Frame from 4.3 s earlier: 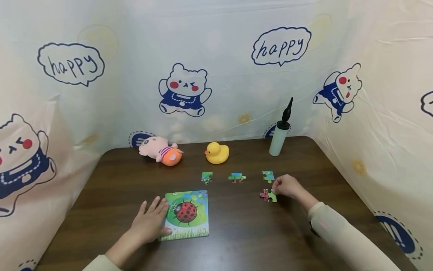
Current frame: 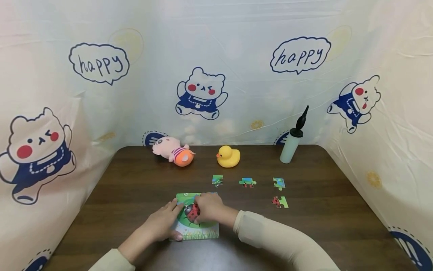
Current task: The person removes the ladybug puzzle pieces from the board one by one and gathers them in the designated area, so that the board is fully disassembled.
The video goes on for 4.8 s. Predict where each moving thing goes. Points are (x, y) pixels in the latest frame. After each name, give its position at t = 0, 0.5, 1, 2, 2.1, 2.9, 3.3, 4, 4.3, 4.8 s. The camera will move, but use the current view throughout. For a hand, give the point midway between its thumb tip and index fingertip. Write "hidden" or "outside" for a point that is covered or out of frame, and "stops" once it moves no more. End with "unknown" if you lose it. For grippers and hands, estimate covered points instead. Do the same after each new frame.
red black-spotted puzzle piece: (194, 213) (193, 212) (193, 212) (193, 212) (193, 211) (202, 201) (227, 192) (251, 203) stops
right hand: (189, 216) (189, 216) (188, 211) (189, 211) (189, 211) (195, 191) (221, 184) (241, 195) stops

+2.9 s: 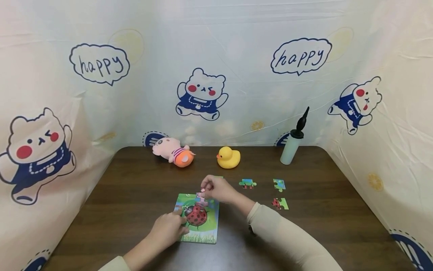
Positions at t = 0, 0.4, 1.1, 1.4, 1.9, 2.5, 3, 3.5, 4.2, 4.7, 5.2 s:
red black-spotted puzzle piece: (202, 202) (227, 193) (251, 204) stops
left hand: (181, 230) (181, 228) (180, 229) (180, 229) (181, 229) (172, 224) (173, 222) stops
right hand: (195, 192) (220, 185) (241, 196) (244, 198) (243, 198) (234, 190) (215, 187) (195, 200) (182, 213) (185, 218) (182, 218)

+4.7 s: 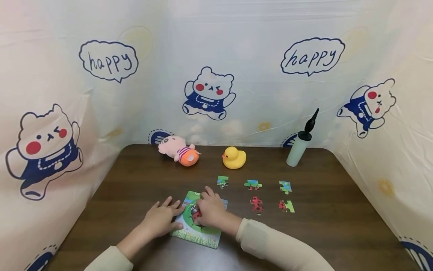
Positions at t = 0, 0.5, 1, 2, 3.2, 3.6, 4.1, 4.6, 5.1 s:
ladybug puzzle board: (199, 219) (199, 220) (199, 220) (200, 218) (191, 216) (183, 213) stops
green ladybug-head puzzle piece: (188, 212) (189, 213) (188, 213) (205, 199) (228, 197) (222, 198) stops
left hand: (178, 219) (178, 219) (177, 219) (177, 218) (164, 224) (157, 222) unknown
right hand: (191, 218) (188, 218) (187, 212) (204, 194) (226, 194) (219, 195) (218, 196) (190, 213) (188, 226)

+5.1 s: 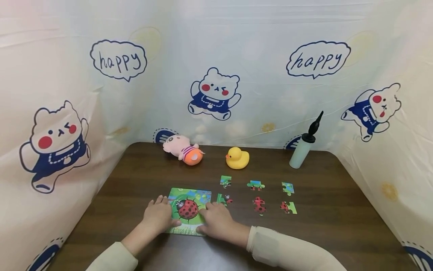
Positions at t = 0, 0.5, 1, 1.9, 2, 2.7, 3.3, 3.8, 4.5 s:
light green corner puzzle piece: (198, 228) (201, 228) (199, 219) (277, 224) (283, 227) (301, 233) (302, 232) hidden hidden
right hand: (192, 224) (193, 218) (191, 211) (263, 213) (270, 217) (288, 224) (286, 221) (268, 214) (214, 206)

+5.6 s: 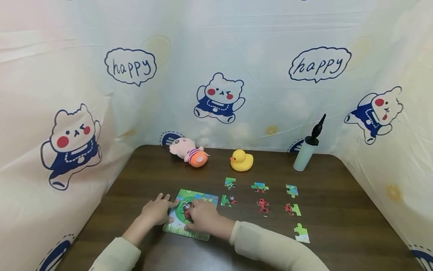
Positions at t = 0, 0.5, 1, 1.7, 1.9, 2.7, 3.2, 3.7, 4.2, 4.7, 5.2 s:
grass-patterned edge puzzle piece: (184, 229) (184, 229) (185, 227) (188, 221) (200, 220) (254, 220) (263, 229) stops
right hand: (181, 223) (183, 227) (188, 227) (188, 216) (198, 212) (252, 215) (260, 223) (261, 225) (254, 219) (239, 217) (220, 211)

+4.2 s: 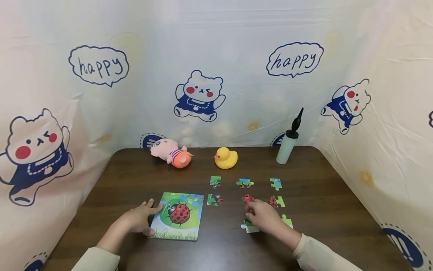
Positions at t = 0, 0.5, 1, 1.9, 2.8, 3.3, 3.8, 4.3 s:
pale blue-green corner puzzle piece: (160, 230) (160, 230) (160, 230) (160, 230) (156, 228) (158, 223) (199, 216) (214, 221)
right hand: (240, 216) (225, 216) (206, 212) (163, 216) (154, 222) (154, 217) (192, 209) (208, 215)

